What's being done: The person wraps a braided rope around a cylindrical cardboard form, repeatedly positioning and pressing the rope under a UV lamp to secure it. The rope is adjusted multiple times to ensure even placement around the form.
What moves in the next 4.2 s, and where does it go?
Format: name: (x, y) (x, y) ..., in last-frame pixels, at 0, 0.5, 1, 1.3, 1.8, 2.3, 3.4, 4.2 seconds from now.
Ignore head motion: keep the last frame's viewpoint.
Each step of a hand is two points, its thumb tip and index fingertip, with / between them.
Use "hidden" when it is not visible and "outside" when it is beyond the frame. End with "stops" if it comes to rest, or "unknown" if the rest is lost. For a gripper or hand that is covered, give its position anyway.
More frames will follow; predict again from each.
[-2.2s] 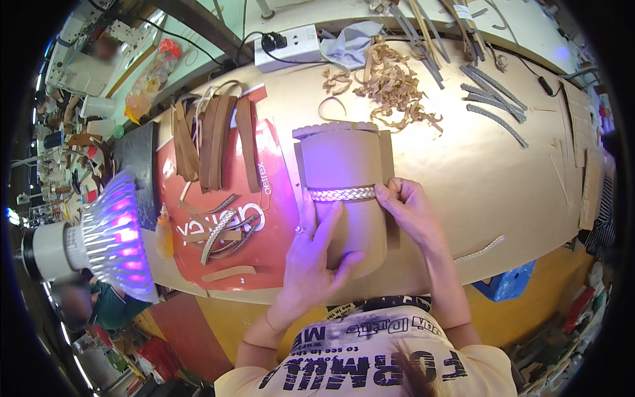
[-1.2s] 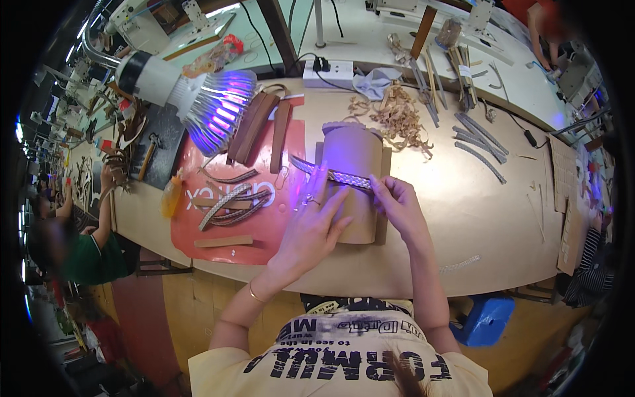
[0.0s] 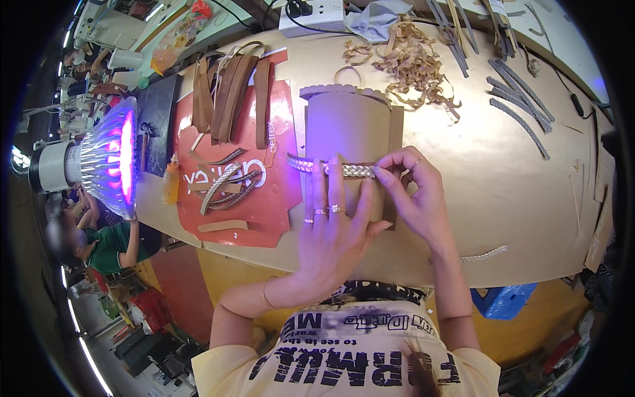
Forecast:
left hand: (379, 226)/(367, 180) (379, 223)/(366, 178) (372, 219)/(364, 181) (366, 215)/(363, 180) (363, 208)/(362, 180) (361, 208)/(363, 177) (369, 216)/(347, 172) (370, 218)/(363, 168)
right hand: (378, 172)/(381, 167) (374, 171)/(378, 170) (385, 190)/(382, 171) (386, 186)/(381, 168) (389, 184)/(383, 166) (397, 166)/(398, 152) (370, 180)/(364, 179) (373, 178)/(366, 180)

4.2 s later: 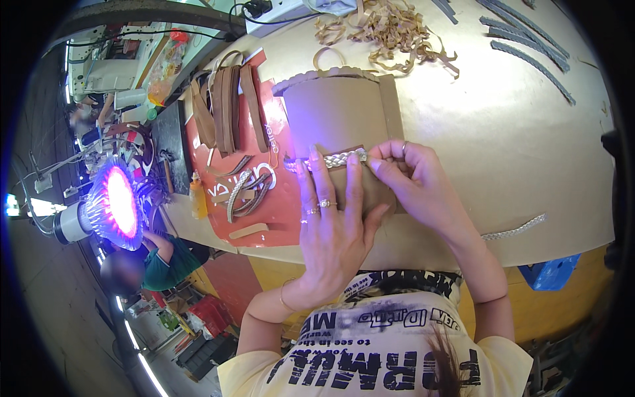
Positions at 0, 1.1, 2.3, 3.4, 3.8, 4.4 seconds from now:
silver braid on brown leather backing: (328, 161) (330, 150) (346, 224) (241, 192) (237, 189) (235, 194)
silver braided rope strip: (512, 231) (512, 231) (512, 231) (512, 231) (512, 231) (498, 220)
left hand: (379, 204)/(354, 154) (380, 211)/(375, 168) (324, 246)/(346, 242) (257, 221)/(255, 211) (230, 212)/(225, 205) (482, 326)/(500, 324)
right hand: (371, 161)/(367, 164) (392, 159)/(369, 146) (349, 234)/(356, 149) (437, 151)/(431, 127) (569, 192)/(571, 191) (511, 229)/(514, 222)

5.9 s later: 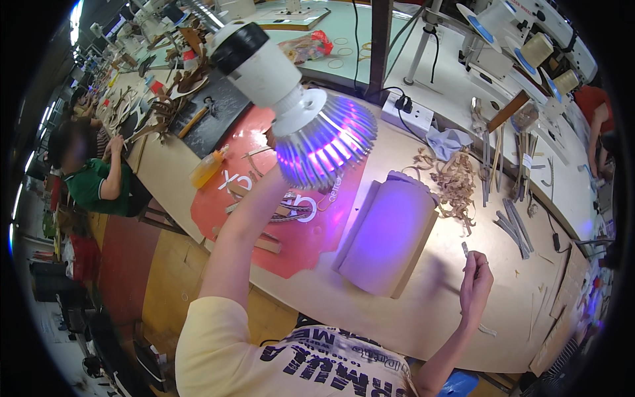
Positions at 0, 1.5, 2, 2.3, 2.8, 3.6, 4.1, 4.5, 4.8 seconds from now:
silver braided rope strip: (467, 254) hidden (476, 282) (457, 225) (371, 201) (415, 222) (398, 220) (412, 234) (412, 235)
plain brown leather strip: hidden (370, 250) (443, 265) (396, 220) (381, 219) (400, 223) hidden hidden hidden
left hand: (354, 126)/(355, 119) (349, 241)/(357, 210) (416, 246)/(418, 221) (369, 216)/(363, 200) (366, 209)/(374, 194) (385, 226)/(381, 209) (377, 212)/(384, 205) (373, 221)/(372, 200) (372, 225)/(368, 205)
right hand: (473, 256)/(468, 258) (347, 136)/(366, 124) (448, 276)/(442, 274) (447, 226)/(468, 209) (394, 206)/(395, 172) (421, 224)/(424, 225) (389, 219)/(395, 219) stops

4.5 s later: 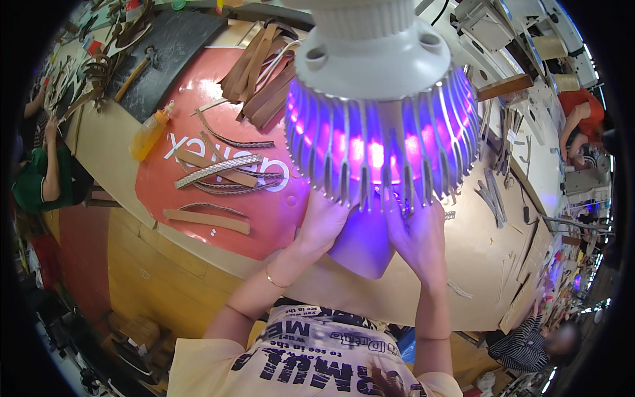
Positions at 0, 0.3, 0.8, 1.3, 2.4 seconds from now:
left hand: (359, 189)/(353, 163) (354, 191)/(347, 166) (356, 191)/(349, 164) (359, 187)/(354, 163) (351, 181)/(337, 173)
right hand: (386, 194)/(389, 195) (386, 195)/(389, 196) (388, 191)/(391, 192) (388, 189)/(390, 190) (401, 192)/(416, 172)

